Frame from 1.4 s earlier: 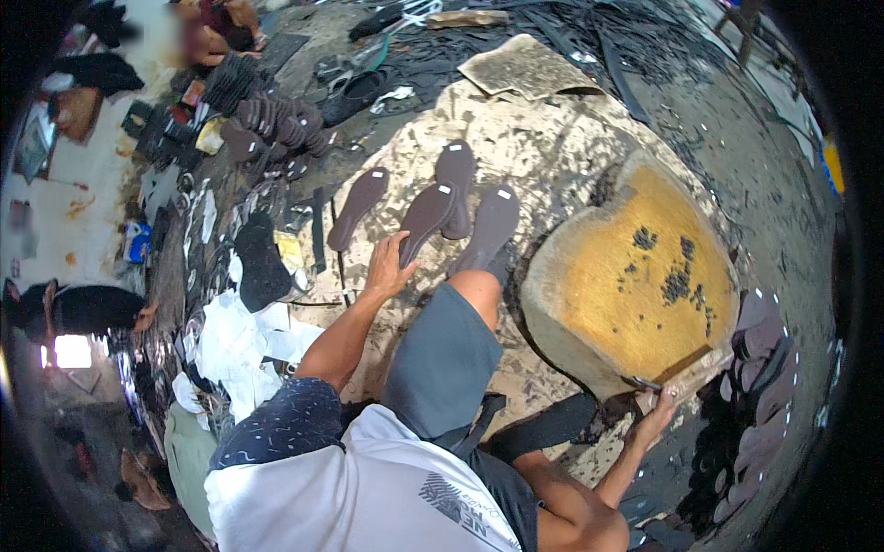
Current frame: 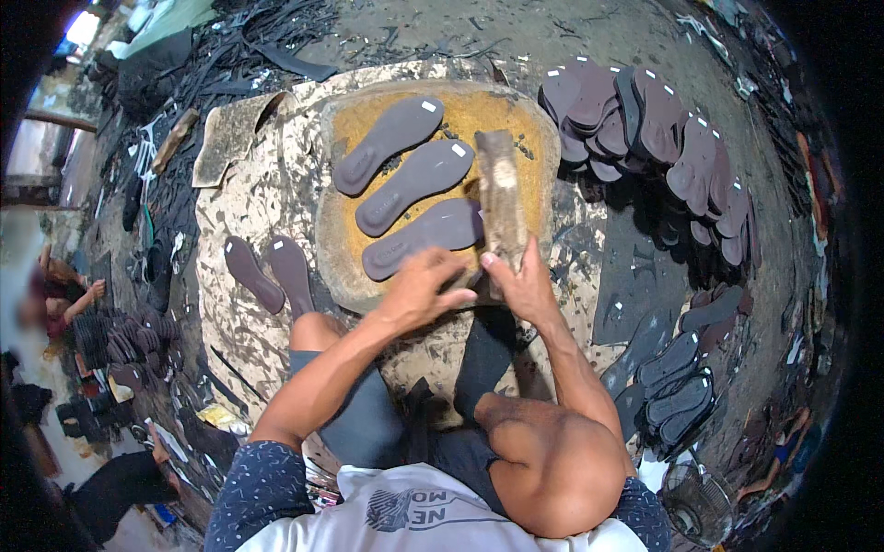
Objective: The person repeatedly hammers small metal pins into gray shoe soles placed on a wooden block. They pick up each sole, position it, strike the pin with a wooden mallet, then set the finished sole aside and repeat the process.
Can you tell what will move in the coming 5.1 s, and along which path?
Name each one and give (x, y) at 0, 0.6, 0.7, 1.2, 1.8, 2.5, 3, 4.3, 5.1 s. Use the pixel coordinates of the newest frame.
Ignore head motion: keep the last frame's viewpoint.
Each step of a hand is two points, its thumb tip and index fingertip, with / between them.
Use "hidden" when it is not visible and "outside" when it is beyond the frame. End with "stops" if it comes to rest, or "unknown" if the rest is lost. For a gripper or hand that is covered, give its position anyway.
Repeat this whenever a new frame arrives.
wooden mallet block: (500, 200) (516, 226) (513, 224) (516, 250) (497, 235) (527, 233) (485, 164) (495, 113) (464, 173)
metal punch pin: hidden (470, 242) (467, 243) (445, 194) (458, 215) (434, 147) hidden hidden (337, 135)
left hand: (465, 291)/(459, 261) (487, 253)/(489, 249) (483, 251)/(485, 248) (460, 204)/(456, 207) (466, 231)/(468, 217) (441, 153)/(439, 154) (439, 164)/(439, 153) (428, 127)/(423, 119) (346, 126)/(355, 127)
right hand: (492, 255)/(512, 233) (507, 263)/(504, 252) (505, 262)/(504, 250) (522, 274)/(516, 275) (512, 291)/(517, 281) (536, 254)/(527, 266) (491, 203)/(484, 204) (484, 154)/(488, 122) (474, 188)/(471, 189)

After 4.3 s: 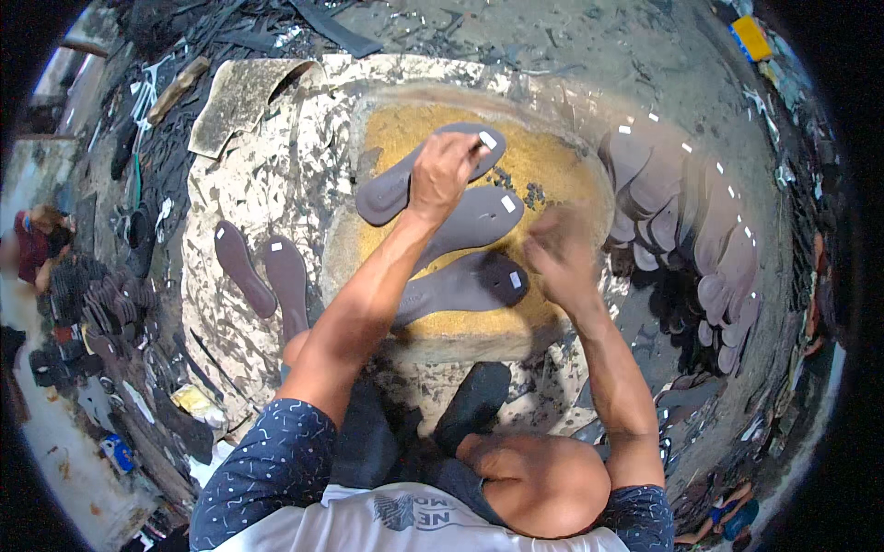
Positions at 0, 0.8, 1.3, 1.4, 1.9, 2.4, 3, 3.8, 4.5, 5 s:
wooden mallet block: (569, 193) (501, 226) (494, 226) (497, 226) (429, 214) (474, 231) (470, 233) (471, 234) (585, 242) (487, 275)
metal punch pin: hidden (361, 145) (377, 168) (383, 165) (376, 177) (369, 190) (382, 200) (412, 205) (394, 220) (416, 234)
left hand: (471, 155)/(467, 143) (376, 138)/(384, 137) (385, 168)/(385, 174) (390, 170)/(387, 176) (391, 188)/(393, 179) (372, 188)/(376, 187) (396, 203)/(396, 201) (404, 217)/(401, 208) (410, 229)/(406, 232) (412, 232)/(407, 221)
right hand: (545, 246)/(554, 195) (510, 250)/(503, 242) (504, 252)/(497, 245) (508, 246)/(499, 239) (453, 252)/(458, 234) (488, 252)/(481, 251) (481, 255)/(474, 246) (484, 274)/(477, 278) (595, 281)/(563, 253) (493, 306)/(485, 309)

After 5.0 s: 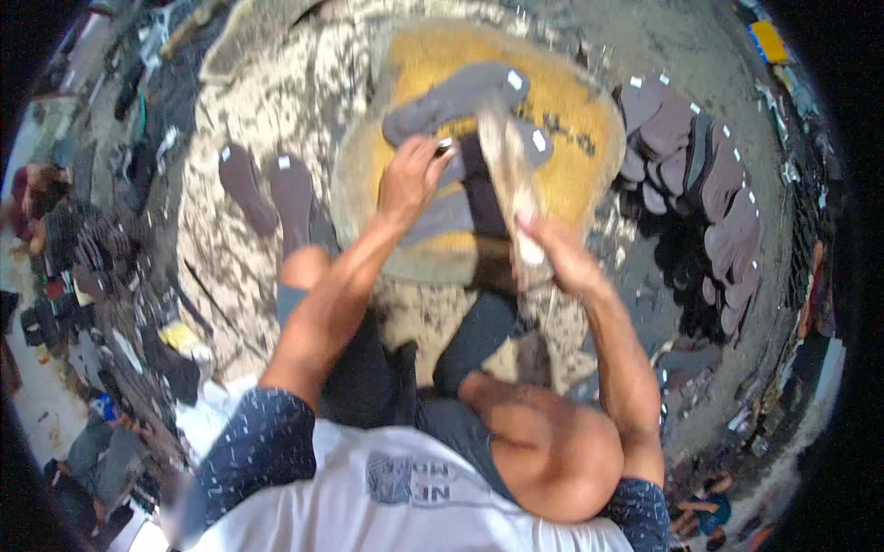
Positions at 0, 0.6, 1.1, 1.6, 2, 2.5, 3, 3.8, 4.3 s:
wooden mallet block: (512, 190) (528, 202) (507, 194) (507, 227) (533, 206) (489, 241) (499, 251) (510, 271) (606, 230)
metal punch pin: (443, 148) (440, 151) (425, 163) (410, 176) (422, 171) (423, 183) (423, 195) (391, 185) (547, 270)
gray shoe sole: (456, 215) (456, 215) (456, 215) (456, 215) (456, 215) (456, 215) (456, 215) (456, 215) (483, 188)
left hand: (439, 145)/(435, 135) (451, 161)/(446, 159) (455, 181)/(459, 164) (419, 179)/(420, 182) (432, 184)/(426, 185) (436, 205)/(430, 189) (436, 205)/(433, 202) (422, 192)/(426, 199) (452, 216)/(463, 175)
right hand: (518, 220)/(506, 228) (537, 231)/(519, 243) (513, 238)/(507, 240) (512, 251)/(502, 259) (549, 235)/(528, 250) (491, 277)/(486, 273) (506, 274)/(496, 286) (512, 292)/(505, 286) (569, 262)/(582, 241)

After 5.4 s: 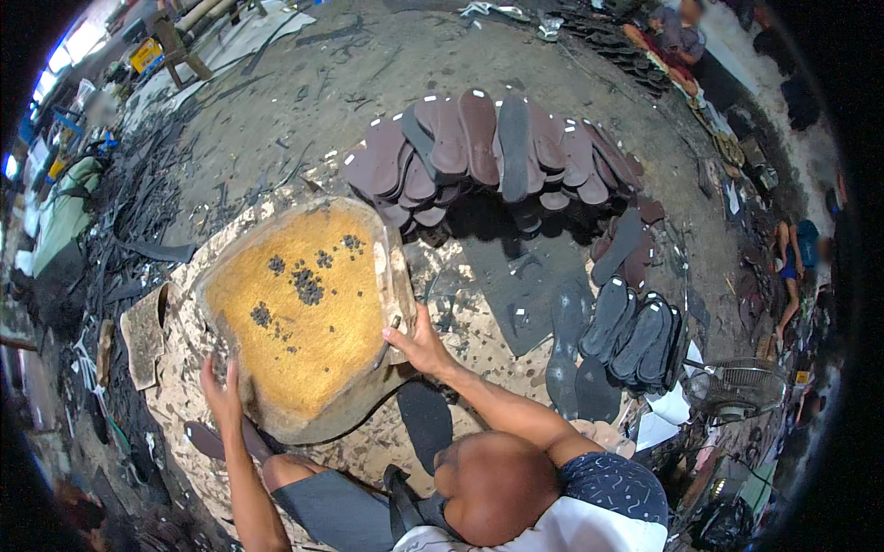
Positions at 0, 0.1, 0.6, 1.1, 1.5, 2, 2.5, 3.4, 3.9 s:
wooden mallet block: (398, 297) (403, 294) (412, 283) (415, 285) (385, 294) (385, 304) (385, 304) (380, 311) (355, 278)
metal punch pin: (380, 355) (385, 352) (413, 329) (416, 332) (389, 359) (283, 310) (291, 305) (295, 301) (300, 298)
gray shoe sole: (253, 439) (253, 439) (238, 453) (206, 367) (304, 338) (311, 331) stops
gray shoe sole: (206, 440) (206, 440) (206, 440) (191, 371) (265, 302) stops
left hand: (240, 369)/(218, 355) (253, 434)/(231, 423) (264, 477)/(242, 477) (236, 395)/(212, 387) (313, 369)/(298, 345) (298, 312)/(302, 309) (306, 305)/(306, 304) (305, 300)/(307, 302) (311, 304)/(307, 304)
right hand: (386, 331)/(405, 305) (389, 330)/(411, 302) (413, 310)/(420, 292) (416, 312)/(429, 291) (383, 335)/(399, 301) (388, 335)/(393, 313) (389, 330)/(390, 313) (389, 329)/(390, 325) (372, 293)/(371, 292)

